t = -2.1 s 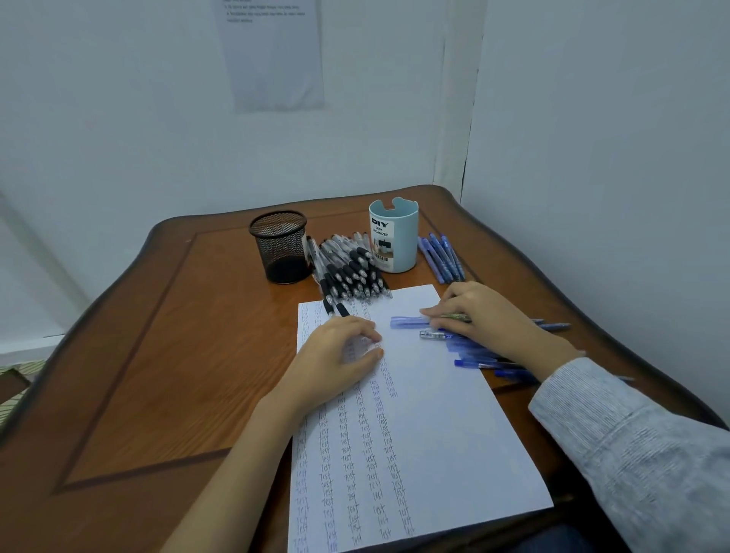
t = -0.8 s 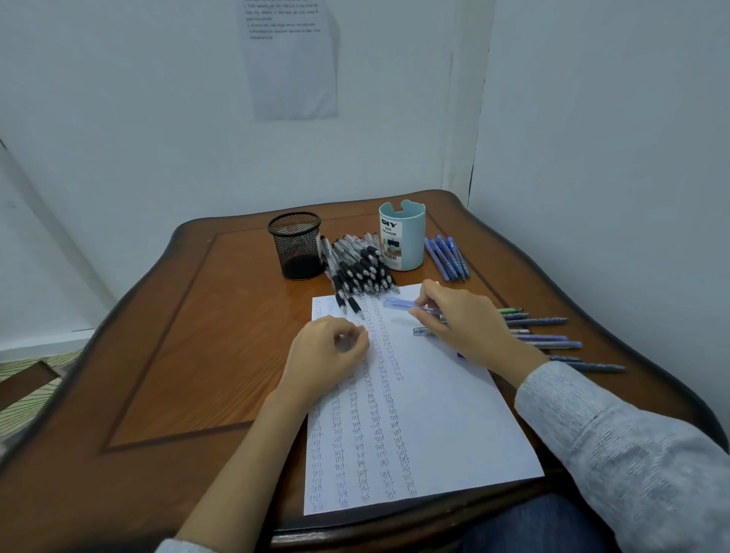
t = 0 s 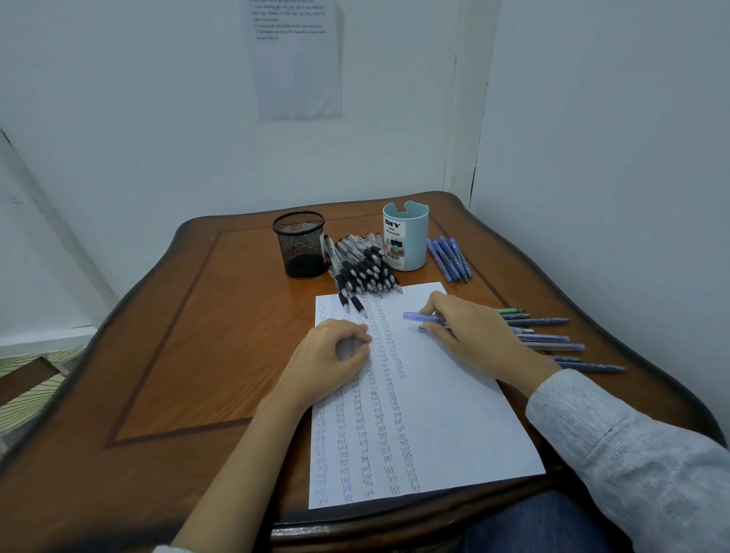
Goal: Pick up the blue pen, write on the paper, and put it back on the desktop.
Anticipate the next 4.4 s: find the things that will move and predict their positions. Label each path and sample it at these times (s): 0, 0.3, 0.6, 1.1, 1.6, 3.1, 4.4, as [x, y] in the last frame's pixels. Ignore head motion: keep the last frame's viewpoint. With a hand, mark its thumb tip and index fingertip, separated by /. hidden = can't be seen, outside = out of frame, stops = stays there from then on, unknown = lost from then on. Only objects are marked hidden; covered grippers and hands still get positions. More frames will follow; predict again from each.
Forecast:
light blue stick pen: [440, 320] [437, 328] [443, 327] [452, 330] [443, 312] [444, 332] [458, 325]
translucent blue pen cap: [419, 317] [411, 330] [410, 328] [403, 329] stops
right hand: [420, 318]/[420, 313] [413, 324]/[416, 318] [409, 331]/[427, 313] [438, 306]/[414, 280] [394, 314]/[405, 343] [412, 342]/[429, 355] [416, 323]/[427, 342]

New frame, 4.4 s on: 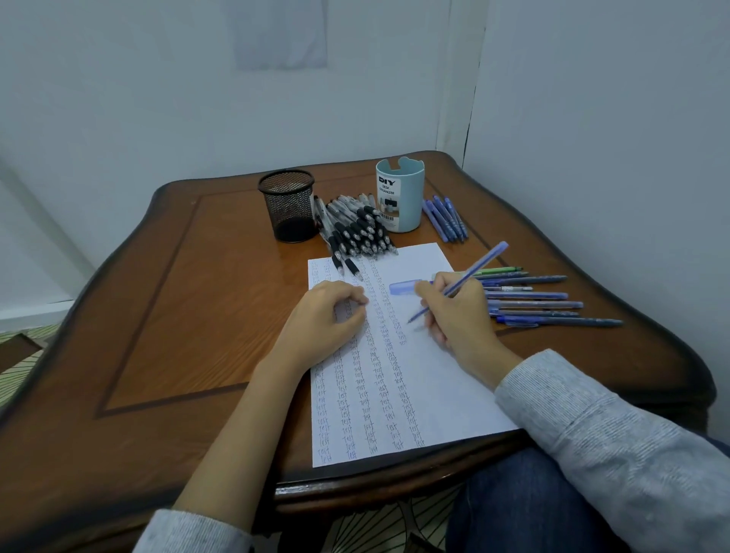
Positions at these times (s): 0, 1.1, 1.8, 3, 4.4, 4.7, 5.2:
light blue stick pen: [459, 283] [476, 240] [450, 245] [463, 205] [465, 218] stops
translucent blue pen cap: [404, 288] [403, 272] [401, 255] [441, 180] [456, 203] stops
green pen: [488, 271] [488, 271] [488, 271] [488, 271] [485, 251] [483, 222] [486, 270]
left hand: [362, 309]/[369, 301] [405, 281]/[403, 276] [402, 268]/[400, 253] [401, 267]/[392, 239] [398, 285]/[400, 284] [397, 280]/[395, 290] [372, 302]/[379, 288]
right hand: [415, 282]/[426, 302] [451, 236]/[443, 247] [428, 245]/[431, 242] [482, 231]/[483, 223] [480, 266]/[471, 262] [470, 258]/[470, 250] [439, 256]/[427, 289]

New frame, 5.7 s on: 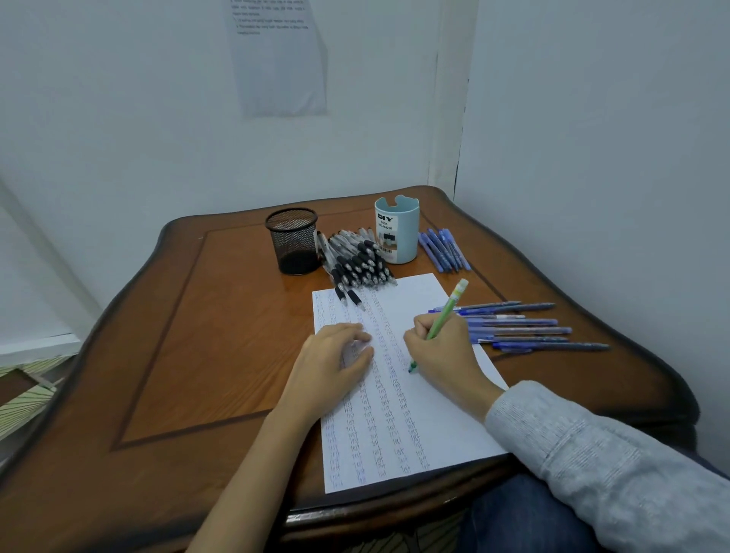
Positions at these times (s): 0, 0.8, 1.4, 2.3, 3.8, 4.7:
green pen: [439, 324] [442, 324] [438, 324] [299, 368] hidden hidden
left hand: [372, 344]/[373, 333] [369, 346]/[371, 335] [370, 346]/[372, 335] [234, 391]/[247, 378] outside [311, 370]/[328, 363]
right hand: [411, 336]/[423, 347] [409, 340]/[426, 349] [409, 340]/[421, 351] [289, 384]/[276, 378] outside [376, 340]/[359, 344]

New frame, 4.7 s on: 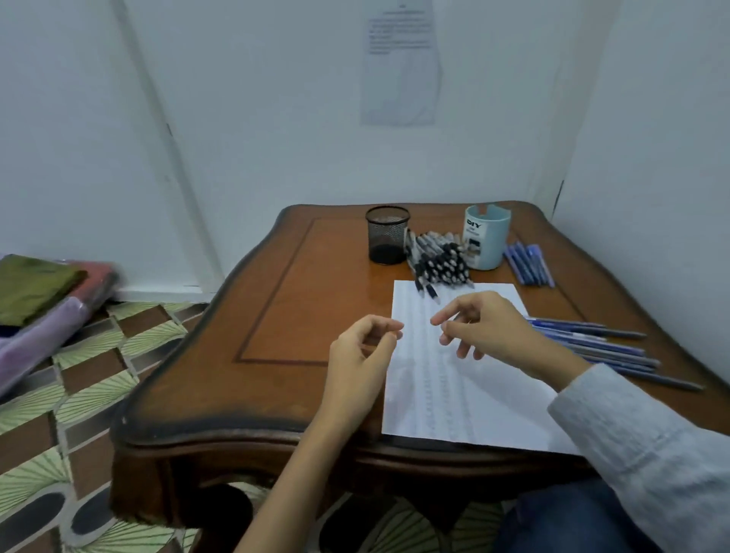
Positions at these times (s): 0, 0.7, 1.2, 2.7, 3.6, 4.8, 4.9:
blue retractable pen: [559, 323] [520, 316] [521, 286] [519, 320] stops
left hand: [391, 331]/[405, 329] [462, 317]/[465, 310] [455, 319]/[462, 316] [458, 324]/[461, 316] stops
right hand: [449, 323]/[433, 323] [519, 313]/[516, 306] [502, 281]/[501, 281] [466, 312]/[495, 338] [476, 334]/[497, 345] stops

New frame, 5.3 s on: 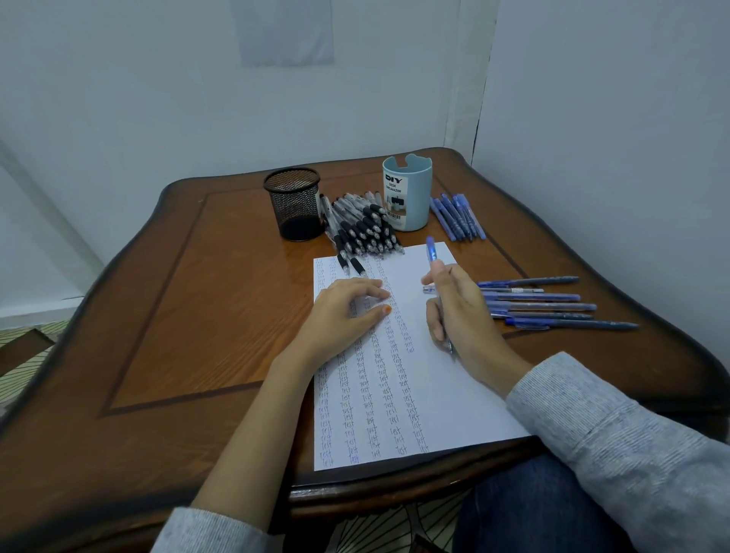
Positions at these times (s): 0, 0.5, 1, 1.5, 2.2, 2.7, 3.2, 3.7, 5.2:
blue retractable pen: [440, 299] [436, 299] [426, 305] [471, 228] [482, 216] stops
silver patterned pen: [493, 290] [493, 290] [493, 290] [493, 290] [493, 290] [493, 290] [469, 289] [435, 274] [441, 276]
clear pen cap: [430, 290] [430, 290] [430, 290] [430, 290] [430, 290] [430, 290] [439, 288] [401, 272] [403, 310]
left hand: [388, 304]/[391, 291] [388, 303]/[392, 292] [388, 302]/[390, 289] [394, 294]/[387, 282] [396, 292]/[389, 280] [396, 295]/[390, 289] [393, 295]/[386, 298] [378, 298]/[384, 301] [366, 305]/[377, 297]
right hand: [432, 260]/[418, 284] [429, 275]/[406, 274] [430, 295]/[403, 277] [467, 230]/[469, 223] [480, 213]/[483, 214] [485, 223]/[481, 220] [445, 285]/[439, 274] [413, 272]/[407, 265] [401, 290]/[404, 314]

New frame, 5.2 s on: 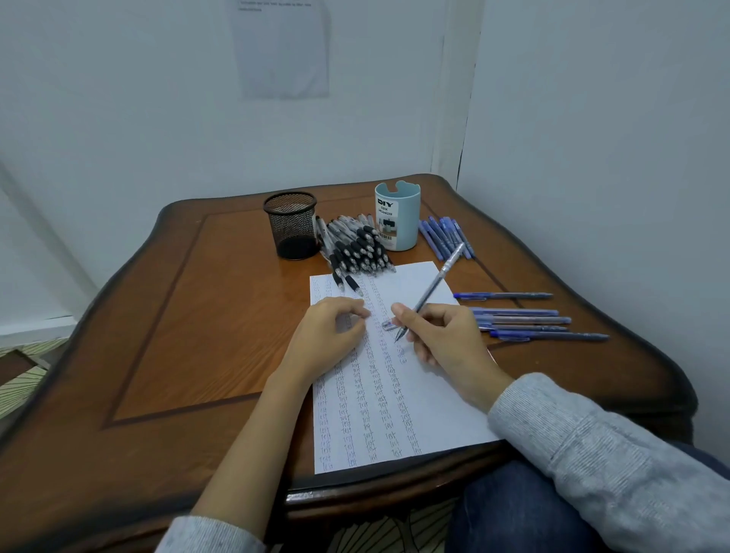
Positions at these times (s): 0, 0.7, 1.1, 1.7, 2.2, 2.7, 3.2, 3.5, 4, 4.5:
silver patterned pen: [430, 292] [448, 315] [446, 316] [451, 315] [449, 314] [463, 299] [472, 261] [462, 267] [447, 266] [437, 273]
clear pen cap: [391, 324] [391, 324] [391, 324] [391, 324] [391, 324] [391, 324] [403, 319] [403, 313] [386, 289] [392, 291]
left hand: [360, 320]/[371, 312] [359, 318]/[369, 314] [359, 318]/[370, 314] [359, 318]/[369, 313] [359, 318]/[370, 314] [364, 323]/[370, 321] [396, 318]/[372, 323] [411, 315]/[401, 312] [394, 294]/[391, 288] [399, 297]/[398, 288]
right hand: [394, 304]/[397, 327] [413, 329]/[429, 339] [413, 332]/[424, 340] [415, 332]/[432, 341] [415, 330]/[430, 339] [417, 283]/[426, 315] [444, 269]/[439, 269] [444, 263]/[437, 269] [434, 258]/[428, 266] [427, 265]/[420, 275]

